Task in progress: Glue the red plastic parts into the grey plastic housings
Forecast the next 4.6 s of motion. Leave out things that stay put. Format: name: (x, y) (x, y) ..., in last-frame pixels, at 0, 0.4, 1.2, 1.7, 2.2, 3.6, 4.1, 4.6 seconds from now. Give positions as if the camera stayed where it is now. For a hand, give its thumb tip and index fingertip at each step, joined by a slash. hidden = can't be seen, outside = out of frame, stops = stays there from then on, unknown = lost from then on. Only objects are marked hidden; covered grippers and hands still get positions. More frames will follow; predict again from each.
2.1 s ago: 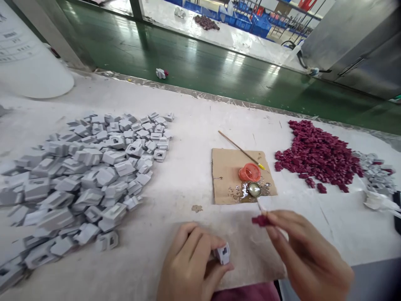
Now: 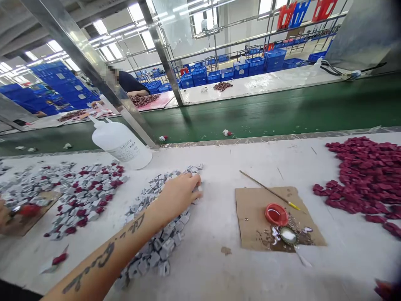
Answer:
grey plastic housing: hidden (212, 219) hidden hidden outside (229, 177) (225, 137) (225, 137)
dark red plastic part: hidden outside (295, 258) (275, 241) (281, 248) (236, 177) (229, 138) (229, 138)
left hand: (199, 193)/(197, 188) (212, 215)/(214, 201) unknown

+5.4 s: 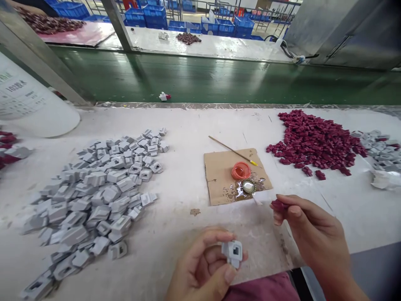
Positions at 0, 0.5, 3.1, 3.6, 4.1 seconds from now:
grey plastic housing: (233, 253) hidden (182, 88) stops
dark red plastic part: (279, 206) (256, 187) (194, 89) stops
grey plastic housing: hidden hidden (172, 160) (223, 231) (229, 240)
dark red plastic part: hidden hidden hidden (254, 193) (252, 215)
right hand: (284, 207)/(278, 196) (265, 192)/(257, 185) unknown

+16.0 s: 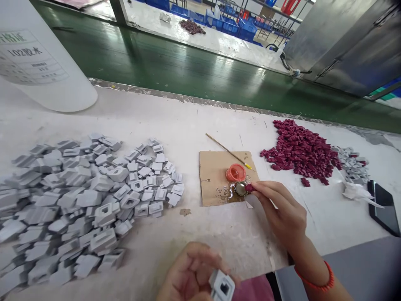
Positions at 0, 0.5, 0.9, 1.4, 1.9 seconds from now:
dark red plastic part: (250, 188) (244, 190) (248, 188) (251, 190) (255, 214)
right hand: (258, 192)/(250, 184) (256, 194)/(244, 187) (256, 194)/(249, 185) (259, 195)/(255, 189) (260, 220)/(256, 212)

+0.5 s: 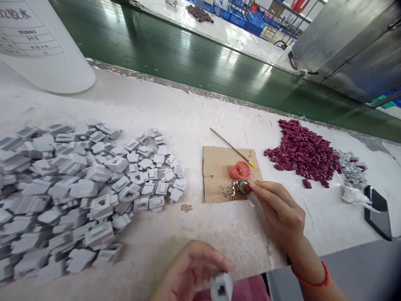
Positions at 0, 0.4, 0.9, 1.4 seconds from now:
dark red plastic part: (249, 189) (253, 187) (256, 189) (262, 214)
right hand: (260, 194)/(250, 185) (261, 193)/(257, 184) (264, 194)/(262, 188) (264, 220)/(263, 212)

